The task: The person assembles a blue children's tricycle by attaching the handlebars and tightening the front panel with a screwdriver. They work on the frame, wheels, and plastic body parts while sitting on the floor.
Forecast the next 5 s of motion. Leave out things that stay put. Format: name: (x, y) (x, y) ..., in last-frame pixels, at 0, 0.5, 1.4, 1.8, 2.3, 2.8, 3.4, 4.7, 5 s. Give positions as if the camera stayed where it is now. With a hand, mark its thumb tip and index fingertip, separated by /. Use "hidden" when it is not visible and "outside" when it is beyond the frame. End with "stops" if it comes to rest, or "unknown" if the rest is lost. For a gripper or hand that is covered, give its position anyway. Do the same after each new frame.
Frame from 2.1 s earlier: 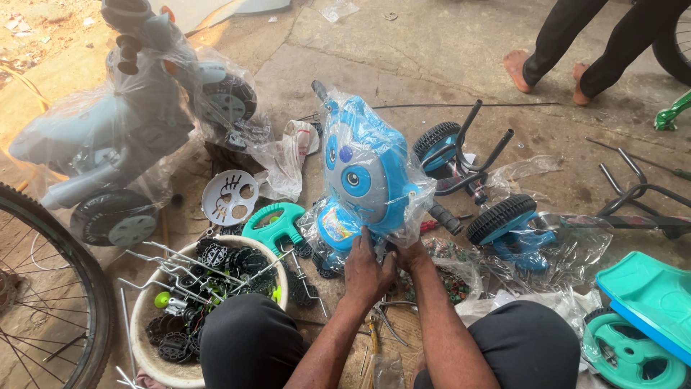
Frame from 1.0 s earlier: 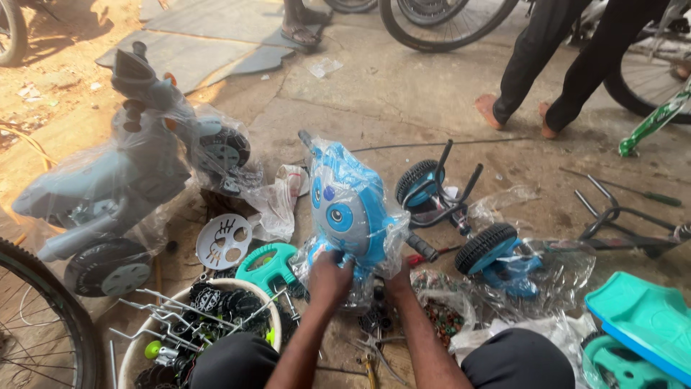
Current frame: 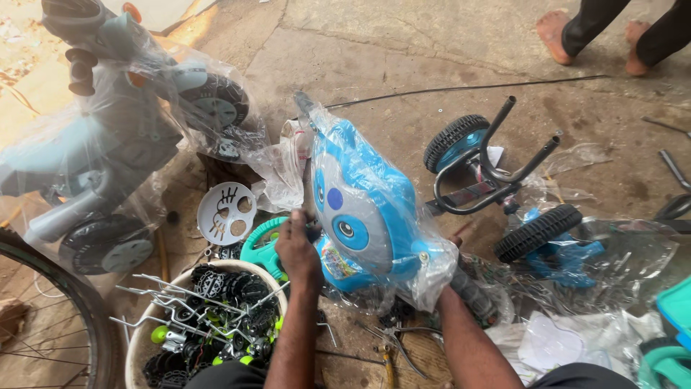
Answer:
blue children's tricycle with owl-face panel: (367, 216) (367, 216) (385, 232) (393, 203) (387, 202) (382, 199) (384, 201) (384, 189) (384, 191)
red screwdriver: (458, 234) (456, 310) (512, 212) (485, 119) (523, 304) (414, 382) (389, 353) (377, 332) (386, 324)
left hand: (296, 212)/(310, 212) (290, 151)/(304, 157) (324, 150)/(336, 157) (289, 192)/(303, 204) (352, 232)/(338, 214) (374, 265)/(364, 249) (371, 264)/(362, 249) (367, 254)/(365, 245) (368, 256)/(365, 246)
right hand: (416, 252)/(419, 247) (445, 304)/(448, 295) (473, 214)/(483, 214) (458, 162)/(459, 160) (506, 322)/(521, 266) (434, 387)/(434, 350) (433, 382)/(414, 350) (416, 363)/(416, 332) (424, 353)/(427, 336)

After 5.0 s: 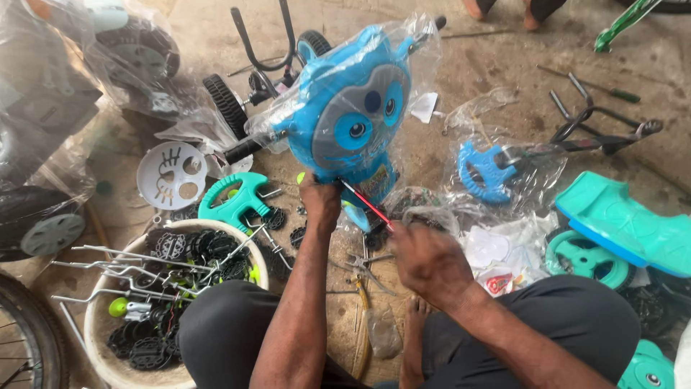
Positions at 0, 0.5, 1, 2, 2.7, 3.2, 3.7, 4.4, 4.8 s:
red screwdriver: (375, 210) (390, 225) (377, 217) (381, 215) (378, 209) (392, 219) (383, 209) (380, 206) (382, 211)
left hand: (338, 181)/(334, 173) (336, 178)/(333, 174) (337, 180)/(332, 171) (341, 178)/(333, 172) (332, 171)/(322, 167) (338, 173)/(322, 163) (339, 174)/(336, 172) (338, 175)/(332, 172) (337, 174)/(330, 170)
right hand: (401, 242)/(402, 228) (403, 238)/(391, 239) (401, 246)/(396, 239) (403, 247)/(399, 231) (404, 244)/(399, 226) (409, 235)/(405, 228) (402, 243)/(403, 224) (408, 239)/(396, 223) (400, 238)/(399, 220)

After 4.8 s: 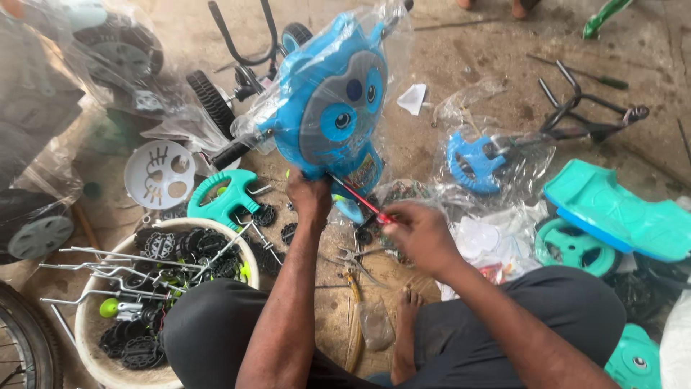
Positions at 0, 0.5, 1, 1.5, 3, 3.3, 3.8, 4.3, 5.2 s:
blue children's tricycle with owl-face panel: (330, 105) (336, 117) (327, 107) (331, 111) (327, 121) (331, 118) (329, 116) (330, 119) (334, 112)
red screwdriver: (369, 206) (374, 213) (364, 202) (370, 208) (343, 174) (353, 159) (336, 152) (354, 156) (362, 155)
left hand: (324, 170)/(317, 167) (327, 174)/(320, 166) (323, 169)/(314, 164) (323, 171)/(315, 164) (293, 135)/(269, 128) (295, 134)/(269, 128) (295, 132)/(270, 122) (297, 136)/(268, 130) (302, 139)/(272, 133)
right hand: (388, 232)/(386, 215) (399, 222)/(405, 212) (393, 230)/(385, 211) (394, 223)/(389, 214) (395, 208)/(376, 187) (384, 186)/(386, 167) (387, 179)/(371, 150) (390, 186)/(390, 149) (402, 205)/(394, 166)

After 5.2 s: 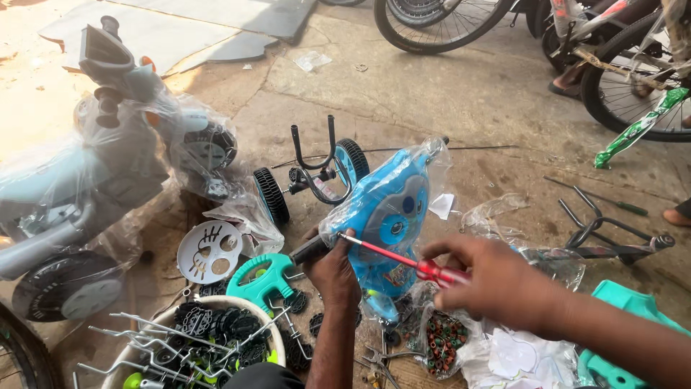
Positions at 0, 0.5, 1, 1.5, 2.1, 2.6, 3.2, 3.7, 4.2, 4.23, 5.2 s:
blue children's tricycle with owl-face panel: (380, 216) (380, 220) (376, 226) (378, 223) (377, 217) (378, 231) (376, 216) (377, 225) (374, 226) (375, 228) (393, 217)
red screwdriver: (408, 261) (396, 259) (409, 262) (403, 265) (399, 254) (408, 261) (402, 253) (406, 251) (406, 258) (408, 261) (502, 205)
left hand: (350, 236)/(325, 228) (347, 239)/(325, 230) (345, 237)/(321, 231) (347, 237)/(324, 234) (348, 235)/(325, 233) (347, 240)/(324, 236) (344, 237)/(324, 231) (344, 234)/(326, 227) (340, 241)/(322, 230) (339, 242)/(320, 230) (441, 240)/(434, 236)
right hand: (443, 313)/(435, 274) (444, 296)/(433, 271) (442, 278)/(447, 239) (443, 306)/(422, 267) (447, 282)/(427, 257) (444, 271)/(450, 246) (429, 277)/(419, 257) (423, 250)/(431, 238) (433, 252)/(427, 243) (437, 255)/(428, 246) (515, 235)/(518, 218)

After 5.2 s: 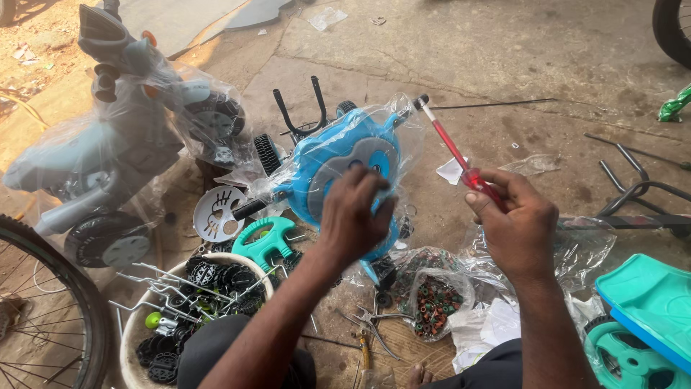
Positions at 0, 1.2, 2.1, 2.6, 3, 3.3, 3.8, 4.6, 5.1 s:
blue children's tricycle with owl-face panel: (340, 173) (338, 197) (330, 195) (331, 216) (331, 220) (331, 219) (330, 221) (329, 226) (333, 228)
red screwdriver: (462, 160) (453, 184) (481, 176) (414, 235) (395, 236) (378, 229) (380, 230) (365, 221) (388, 236)
left hand: (392, 198)/(383, 193) (387, 153)/(377, 151) (349, 167)/(342, 147) (349, 196)/(339, 176) (340, 192)/(334, 181) (336, 194)/(331, 181) (334, 195)/(324, 183) (339, 197)/(325, 185) (340, 196)/(337, 185)
right hand: (472, 194)/(480, 175) (471, 211)/(482, 189) (499, 212)/(511, 192) (434, 267)/(442, 246) (417, 270)/(420, 253) (410, 266)/(404, 249) (391, 274)/(404, 249) (397, 245)/(394, 226) (411, 275)/(414, 253)

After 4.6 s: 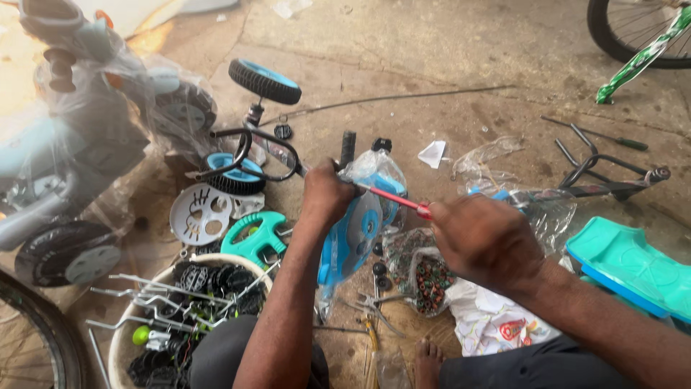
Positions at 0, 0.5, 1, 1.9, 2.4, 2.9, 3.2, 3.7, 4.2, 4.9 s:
red screwdriver: (402, 201) (420, 215) (408, 214) (414, 209) (422, 213) (420, 217) (415, 212) (433, 222) (424, 222) (424, 222)
left hand: (356, 183)/(339, 173) (357, 183)/(352, 172) (361, 185)/(354, 175) (358, 184)/(352, 173) (356, 180)/(349, 174) (354, 179)/(350, 175) stops
right hand: (436, 221)/(433, 202) (451, 249)/(446, 229) (445, 254)/(440, 227) (445, 252)/(441, 220) (451, 240)/(461, 213) (450, 256)/(446, 225) (447, 258)/(441, 225) (458, 235)/(469, 205) (450, 257)/(447, 227) (447, 251)/(442, 233)

